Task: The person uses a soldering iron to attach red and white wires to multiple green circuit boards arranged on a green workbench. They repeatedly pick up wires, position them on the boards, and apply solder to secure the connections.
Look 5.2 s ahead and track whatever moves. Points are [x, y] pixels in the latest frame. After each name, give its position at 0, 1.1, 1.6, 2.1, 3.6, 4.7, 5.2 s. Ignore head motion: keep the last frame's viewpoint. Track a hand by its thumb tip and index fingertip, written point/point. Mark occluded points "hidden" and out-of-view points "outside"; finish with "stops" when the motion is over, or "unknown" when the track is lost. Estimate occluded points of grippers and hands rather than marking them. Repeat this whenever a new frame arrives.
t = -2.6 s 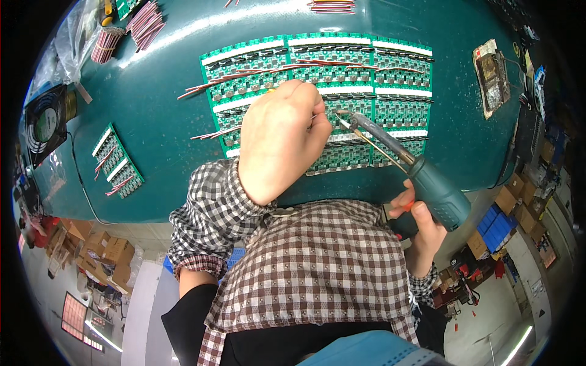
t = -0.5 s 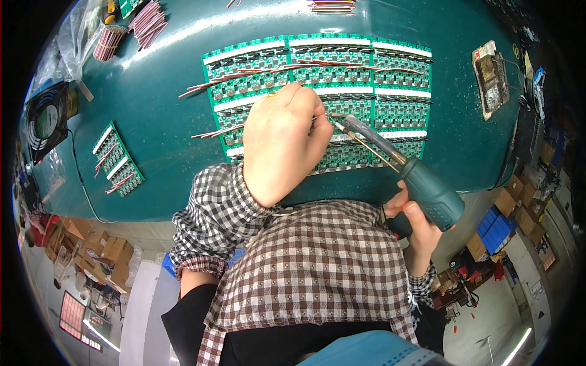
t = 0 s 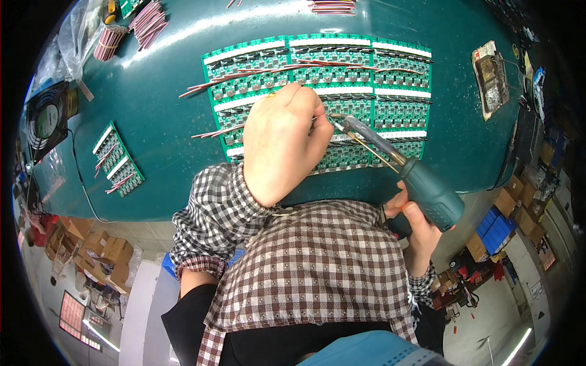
teal soldering gun: [418, 178] [419, 180] [418, 180] [417, 180] [419, 182] [476, 181] [517, 180]
short red and white wire: [315, 118] [315, 119] [315, 119] [315, 119] hidden hidden [300, 117]
right hand: [405, 203]/[404, 180] [404, 207]/[404, 183] [401, 206]/[404, 183] [401, 205]/[403, 183] [401, 207]/[406, 185] [467, 200]/[461, 176] [508, 180]/[507, 168]

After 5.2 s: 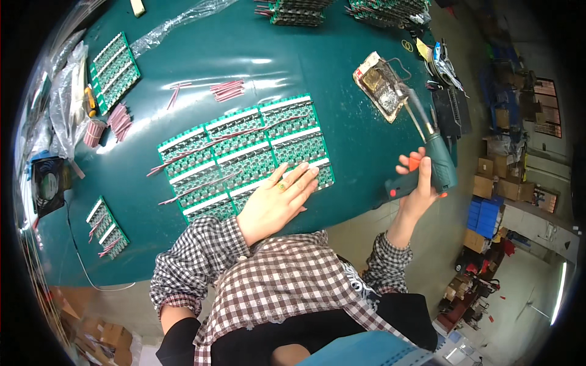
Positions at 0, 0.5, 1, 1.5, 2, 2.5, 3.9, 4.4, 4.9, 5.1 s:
teal soldering gun: [438, 152] [397, 154] [363, 165] [355, 160] [362, 160] [368, 158] [361, 189] [354, 194] [351, 198] [347, 199]
short red and white wire: [171, 98] [171, 98] [171, 98] [171, 98] [182, 98] [182, 100] [225, 176] [234, 175] stops
left hand: [302, 210]/[314, 181] [294, 200]/[304, 179] [251, 135]/[259, 130] [243, 133]/[251, 123] [173, 107]/[169, 110] [172, 113]/[165, 115] [231, 173]/[228, 170] [238, 174]/[235, 172] stops
right hand: [426, 158]/[424, 149] [409, 166]/[380, 162] [374, 186]/[342, 175] [364, 182]/[337, 170] [367, 175]/[342, 167] [372, 175]/[348, 166] [361, 209]/[348, 191] [351, 214]/[342, 198] [344, 219]/[339, 201] [340, 221]/[337, 203]

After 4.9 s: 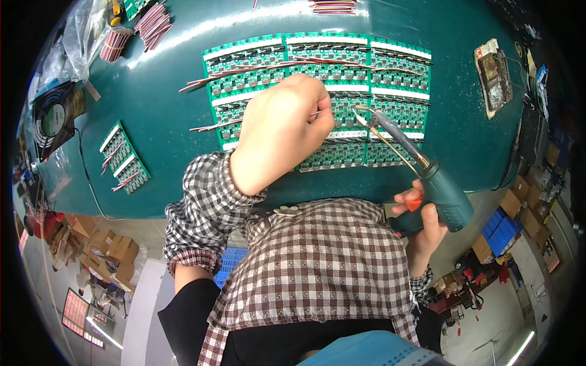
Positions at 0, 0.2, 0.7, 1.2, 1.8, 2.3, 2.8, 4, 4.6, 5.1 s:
teal soldering gun: [437, 182] [432, 182] [428, 180] [424, 177] [422, 175] [426, 178] [427, 178] [425, 177] stops
right hand: [426, 205]/[420, 178] [420, 205]/[417, 179] [416, 203]/[413, 179] [410, 202]/[410, 176] [408, 201]/[408, 176] [412, 203]/[412, 177] [413, 203]/[414, 177] [412, 202]/[411, 177] [405, 205]/[409, 179] [404, 204]/[409, 180]

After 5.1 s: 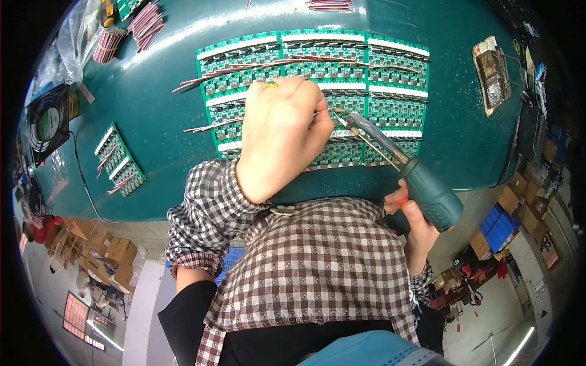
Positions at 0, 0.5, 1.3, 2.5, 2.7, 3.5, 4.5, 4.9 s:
teal soldering gun: [419, 178] [421, 179] [421, 179] [421, 180] [421, 180] [423, 182] [466, 166] [458, 169]
short red and white wire: [249, 3] [249, 3] [249, 3] [249, 3] [249, 3] [249, 3] outside [269, 7]
right hand: [402, 203]/[407, 179] [405, 205]/[407, 179] [406, 204]/[407, 179] [402, 204]/[407, 182] [403, 203]/[406, 182] [407, 205]/[409, 182] [455, 184]/[445, 161] [451, 186]/[440, 165]

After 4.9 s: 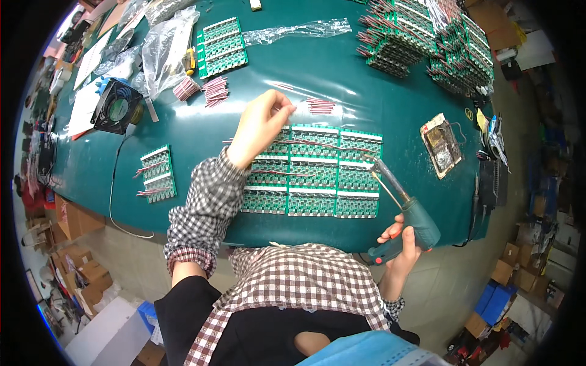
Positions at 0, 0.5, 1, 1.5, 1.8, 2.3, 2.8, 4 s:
teal soldering gun: [414, 213] [396, 170] [392, 179] [416, 215] [413, 221] [400, 227] [393, 228] [387, 229]
short red and white wire: [294, 108] [358, 190] [349, 192] [315, 172] [317, 178] stops
left hand: [293, 109]/[287, 107] [342, 195]/[350, 189] [333, 195]/[332, 190] [314, 174]/[314, 171] stops
right hand: [410, 226]/[400, 215] [372, 191]/[381, 170] [370, 196]/[378, 179] [407, 229]/[400, 211] [405, 235]/[398, 218] [390, 243]/[387, 230] [381, 241]/[381, 229] [373, 244]/[376, 232]

